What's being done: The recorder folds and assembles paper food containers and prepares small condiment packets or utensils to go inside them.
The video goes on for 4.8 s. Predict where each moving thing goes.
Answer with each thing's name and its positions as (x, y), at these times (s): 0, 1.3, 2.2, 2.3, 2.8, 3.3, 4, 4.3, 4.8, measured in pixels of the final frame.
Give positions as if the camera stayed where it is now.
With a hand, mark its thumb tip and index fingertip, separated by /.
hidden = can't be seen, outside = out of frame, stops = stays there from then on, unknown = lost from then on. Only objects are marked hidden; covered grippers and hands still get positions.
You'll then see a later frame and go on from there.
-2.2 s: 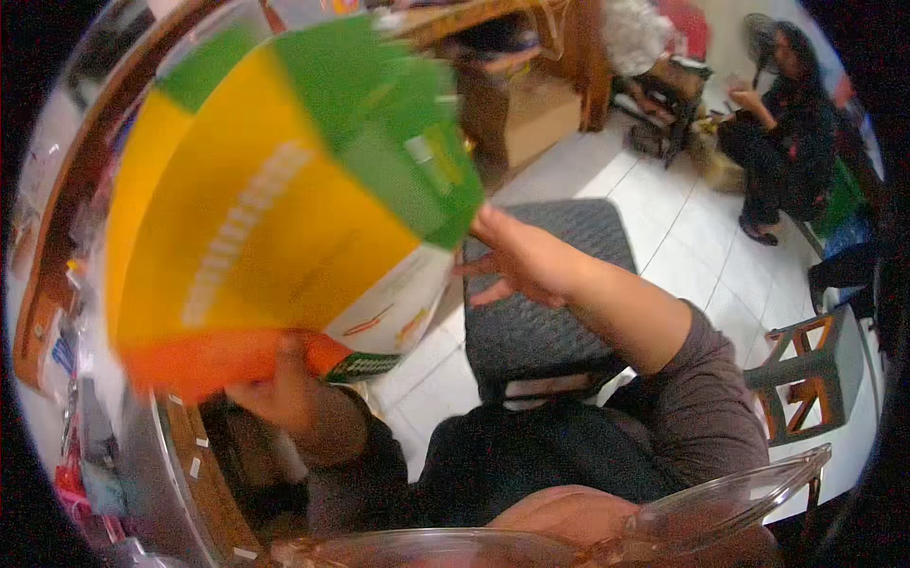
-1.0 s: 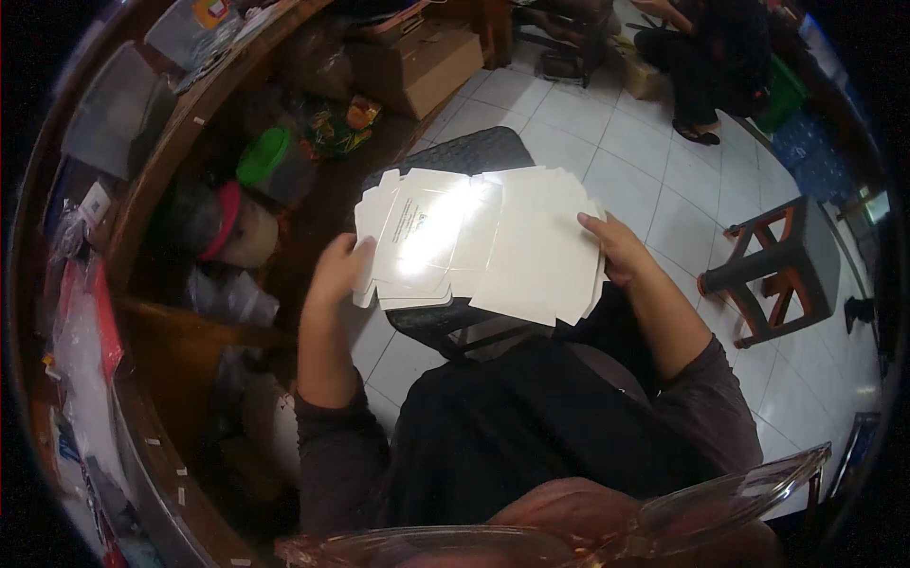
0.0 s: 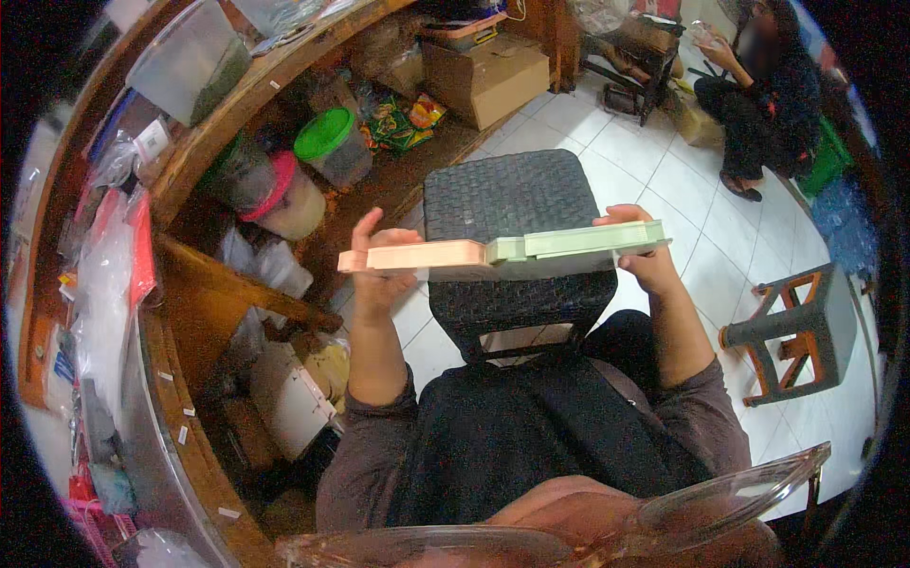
stack of flat paper box blanks: (500, 254) (496, 231) (370, 218) (371, 217) (363, 215) (352, 207) (345, 202) (354, 209) (352, 201)
left hand: (418, 271)/(378, 211) (426, 288)/(399, 258) (309, 276)/(302, 270) (311, 275)/(305, 266) (304, 270)/(303, 262) (291, 264)/(284, 261) (297, 266)/(281, 237) (302, 268)/(283, 243) (311, 259)/(292, 243)
right hand: (615, 260)/(610, 209) (596, 211)/(584, 204) (425, 160)/(442, 173) (423, 156)/(443, 164) (409, 150)/(436, 159) (416, 141)/(426, 137) (428, 129)/(435, 109) (431, 156)/(427, 134) (424, 162)/(424, 140)

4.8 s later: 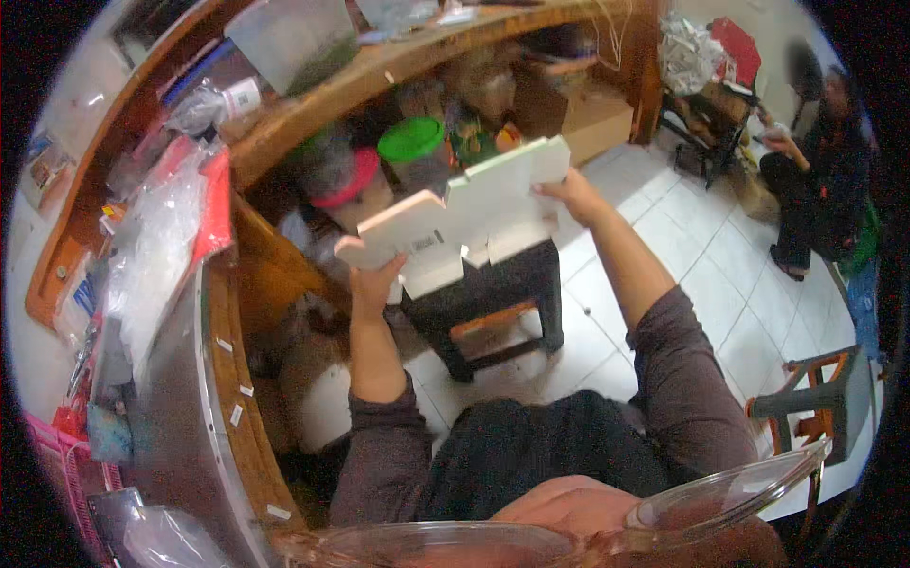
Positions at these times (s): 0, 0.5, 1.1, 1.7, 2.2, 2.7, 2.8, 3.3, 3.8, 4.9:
stack of flat paper box blanks: (458, 213) (466, 174) (505, 248) (550, 289) (555, 366) (633, 232) (643, 251) (626, 253) (635, 251) (647, 299)
thin stack of flat paper box blanks: (462, 263) (462, 263) (462, 263) (462, 263) (462, 263) (466, 230) (462, 230) (443, 252) (295, 386) hidden
black woven plastic stool: (481, 291) (481, 291) (481, 291) (481, 291) (481, 291) (481, 291) (481, 291) (481, 291) (481, 291) (465, 253)
left hand: (404, 260)/(386, 239) (397, 247)/(367, 230) (488, 337)/(447, 310) (433, 343)/(429, 287) (426, 371)/(465, 334) (393, 247)/(394, 260) (393, 249)/(392, 261) (388, 276)/(379, 266) (291, 422)/(295, 416) (468, 271)/(440, 238)
right hand: (535, 192)/(534, 171) (569, 205)/(565, 186) (583, 308)/(600, 258) (679, 264)/(653, 246) (654, 368)/(628, 339) (672, 283)/(663, 270) (674, 283)/(668, 270) (669, 284)/(659, 278) (679, 284)/(668, 281) (671, 305)/(668, 299)

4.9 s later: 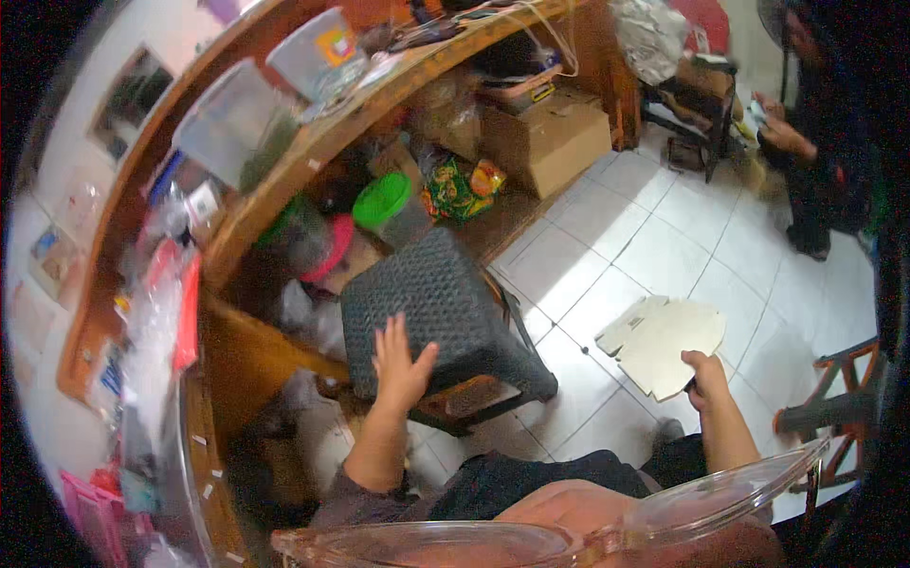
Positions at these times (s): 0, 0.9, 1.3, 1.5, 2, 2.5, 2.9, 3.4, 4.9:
stack of flat paper box blanks: (663, 345) (705, 261) (414, 177) (290, 132) (318, 118) (340, 118) (345, 133) (418, 90) hidden
black woven plastic stool: (434, 324) (426, 323) (392, 297) stops
left hand: (434, 348)/(398, 313) (455, 365)/(424, 338) (321, 255)/(359, 262) (204, 220)/(249, 205) (246, 156)/(249, 172) (258, 144)/(250, 166) (237, 188)/(240, 186) (229, 198)/(271, 185) unknown
right hand: (691, 353)/(689, 340) (745, 278)/(744, 280) (509, 83)/(512, 105) (395, 20)/(410, 58) (440, 41)/(440, 34) (438, 47)/(439, 39) (407, 26)/(420, 51) (559, 15)/(554, 66) unknown

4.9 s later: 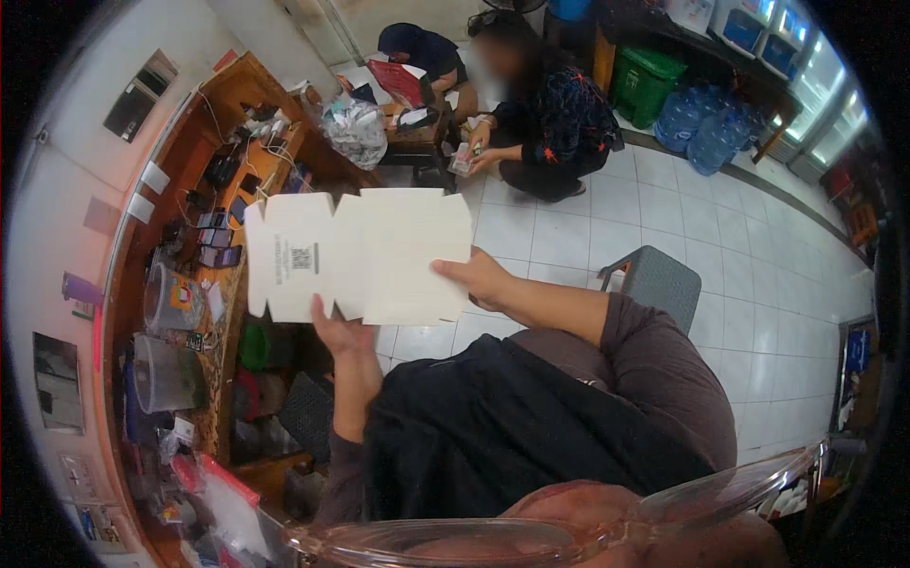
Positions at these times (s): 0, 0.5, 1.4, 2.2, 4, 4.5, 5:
stack of flat paper box blanks: (358, 257) (350, 291) (340, 325) (357, 458) (520, 545) (499, 541) (501, 540)
left hand: (322, 293)/(342, 276) (315, 333)/(329, 319) (343, 369)/(330, 354) (406, 482)/(356, 516) outside (507, 549)/(498, 558) (514, 547)/(505, 551)
right hand: (436, 264)/(430, 253) (435, 293)/(428, 291) (392, 275)/(349, 220) (327, 404)/(313, 396) (517, 542)/(514, 547) (500, 552)/(494, 552) (501, 537)/(493, 539)

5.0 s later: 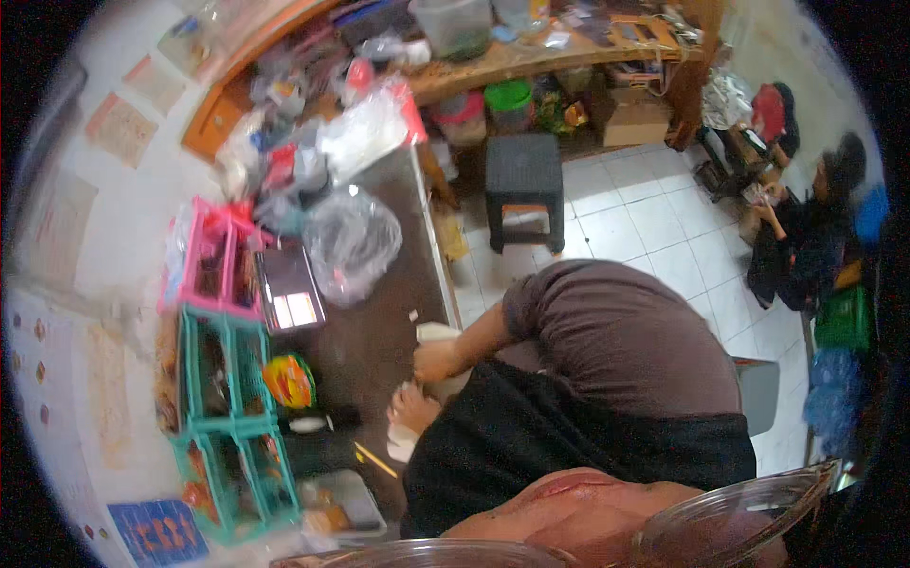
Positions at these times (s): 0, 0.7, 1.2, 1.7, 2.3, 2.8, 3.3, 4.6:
stack of flat paper box blanks: (427, 381) (443, 372) (437, 380) (434, 388) (403, 366) (395, 377) (401, 373) (395, 378)
left hand: (422, 395)/(415, 389) (424, 364)/(402, 364) (422, 358)/(409, 360) (422, 346)/(414, 348) (369, 334)/(359, 337) (444, 355)/(418, 337) (448, 369)/(432, 355) (439, 355)/(431, 350)
right hand: (433, 379)/(426, 373) (434, 325)/(416, 323) (431, 332)/(418, 324) (455, 335)/(437, 331) (463, 334)/(427, 333) (415, 317)/(424, 303) (431, 328)/(438, 313) (450, 329)/(452, 319)

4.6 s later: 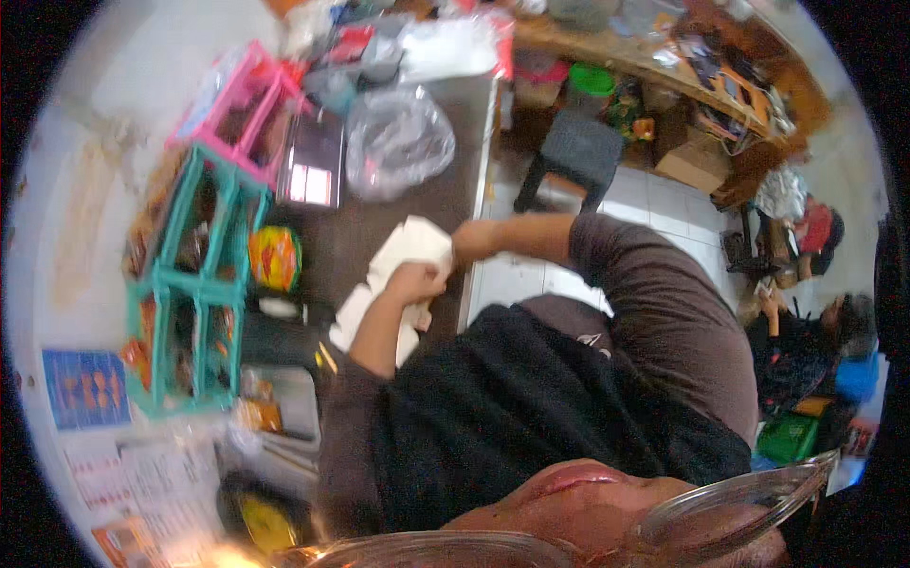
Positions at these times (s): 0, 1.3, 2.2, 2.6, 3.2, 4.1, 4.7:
stack of flat paper box blanks: (391, 291) (391, 296) (383, 298) (387, 289) (384, 291) (396, 292) (413, 297)
left hand: (446, 285)/(438, 277) (438, 301)/(431, 299) (426, 320)/(404, 308) (417, 317)/(406, 315) (398, 347)/(387, 326) (407, 348)/(401, 342) (383, 315)/(361, 306)
right hand: (465, 264)/(469, 255) (447, 291)/(447, 283) (430, 286)/(429, 281) (429, 292)/(432, 282) (437, 273)/(433, 265) (420, 323)/(422, 319) (444, 337)/(439, 332)

